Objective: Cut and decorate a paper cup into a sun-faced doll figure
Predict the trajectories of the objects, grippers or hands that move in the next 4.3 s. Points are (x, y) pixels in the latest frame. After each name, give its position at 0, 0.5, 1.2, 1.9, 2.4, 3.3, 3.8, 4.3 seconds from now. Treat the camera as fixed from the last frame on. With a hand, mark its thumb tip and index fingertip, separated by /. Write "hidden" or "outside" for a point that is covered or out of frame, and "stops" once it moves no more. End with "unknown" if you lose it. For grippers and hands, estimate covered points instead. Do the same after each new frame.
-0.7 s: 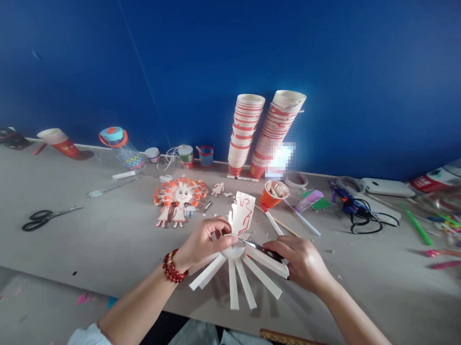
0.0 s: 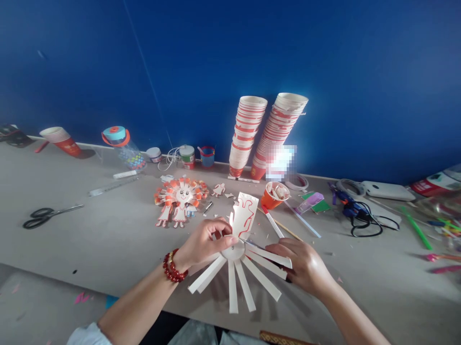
black-handled scissors: (265, 253) (268, 253) (270, 254) (272, 251) (291, 249) (262, 244) (286, 222) hidden
left hand: (237, 239)/(229, 245) (236, 241)/(228, 247) (237, 242)/(229, 248) (238, 242)/(231, 247) (241, 240)/(235, 245) (242, 237)/(241, 242) (233, 228)/(234, 222) (232, 230)/(233, 230)
right hand: (279, 256)/(267, 253) (274, 254)/(268, 252) (277, 253)/(270, 254) (276, 250)/(270, 248) (273, 242)/(274, 221) (260, 240)/(254, 234) (275, 222)/(278, 214) unknown

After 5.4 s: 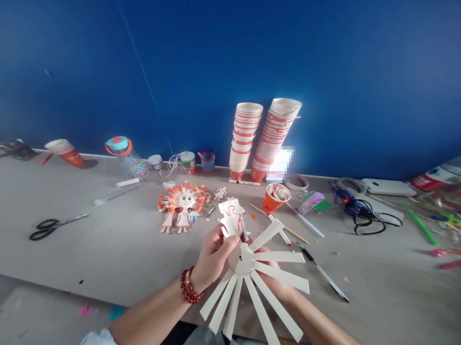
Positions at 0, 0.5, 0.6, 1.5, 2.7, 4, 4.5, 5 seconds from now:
paper cup cut into sun rays: (242, 260) (245, 260) (245, 260) (245, 261) (245, 261) (246, 260) (244, 259) (233, 241)
left hand: (238, 236)/(243, 238) (240, 236)/(244, 239) (240, 235)/(245, 239) (240, 236)/(249, 237) (240, 237)/(247, 238) (240, 236)/(247, 237) (240, 235)/(245, 235) (230, 221)/(234, 219)
right hand: (236, 266)/(233, 250) (244, 257)/(234, 248) (247, 255)/(235, 246) (245, 264)/(236, 237) (248, 260)/(236, 237) unknown

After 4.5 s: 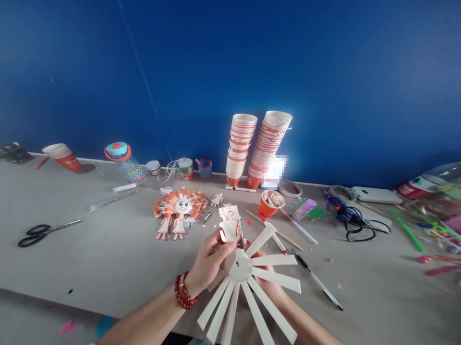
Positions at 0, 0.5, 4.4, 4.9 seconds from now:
paper cup cut into sun rays: (238, 265) (228, 246) hidden hidden
black-handled scissors: (242, 243) hidden (251, 266) (248, 263)
left hand: (235, 241)/(240, 241) (225, 227)/(230, 225) unknown
right hand: (235, 263)/(234, 247) (252, 249)/(260, 249) (248, 273)/(245, 276) (243, 271)/(243, 269)

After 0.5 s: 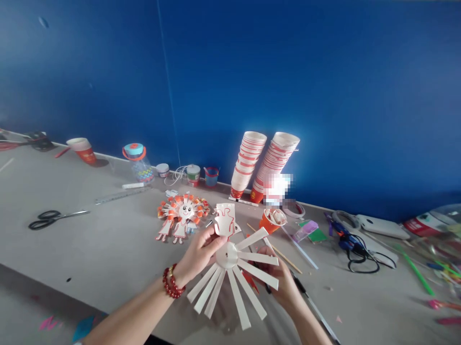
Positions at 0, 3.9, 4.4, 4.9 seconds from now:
paper cup cut into sun rays: (228, 256) hidden hidden (215, 226)
right hand: (251, 263)/(258, 264) (245, 285)/(241, 289) (241, 282)/(239, 282) (241, 275)/(237, 274)

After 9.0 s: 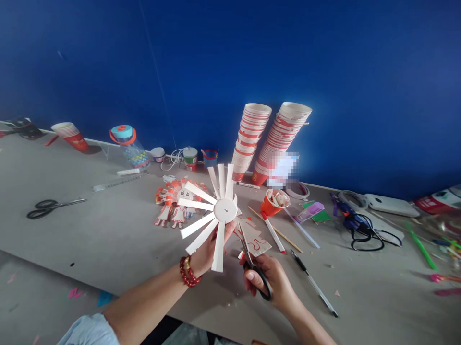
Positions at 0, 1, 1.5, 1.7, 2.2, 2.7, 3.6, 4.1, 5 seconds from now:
right hand: (247, 272)/(242, 267) (246, 269)/(243, 265) (242, 277)/(247, 265) (246, 274)/(253, 270) (247, 266)/(257, 267) (246, 261)/(252, 263) (246, 264)/(246, 274) (245, 263)/(247, 277) (244, 263)/(249, 279)

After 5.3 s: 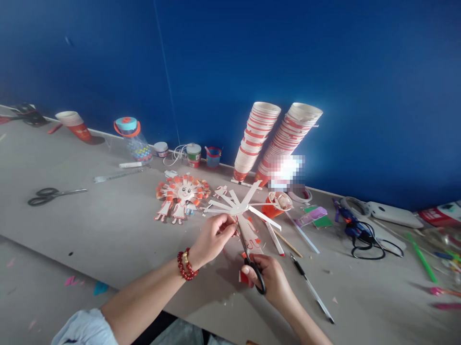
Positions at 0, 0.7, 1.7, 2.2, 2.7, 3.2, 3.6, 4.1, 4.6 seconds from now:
paper cup cut into sun rays: (238, 211) (240, 213) (242, 215) (242, 214) (242, 214) (242, 215) (243, 215) (243, 215) (243, 219)
black-handled scissors: (249, 259) (250, 259) (249, 260) (249, 260) (250, 260) (250, 260) (250, 261) (251, 261) (258, 268)
left hand: (237, 224)/(237, 232) (239, 225)/(237, 233) (239, 227)/(237, 235) (239, 226)/(238, 235) (240, 226)/(239, 235) (240, 228)/(239, 237) (241, 229)/(239, 238) (242, 229)/(240, 238) (241, 236)/(245, 233)
right hand: (240, 268)/(244, 280) (241, 268)/(247, 281) (244, 269)/(244, 281) (243, 268)/(245, 282) (244, 268)/(246, 283) (242, 270)/(248, 282) (244, 271)/(249, 282) (243, 270)/(250, 281) (245, 277)/(272, 282)

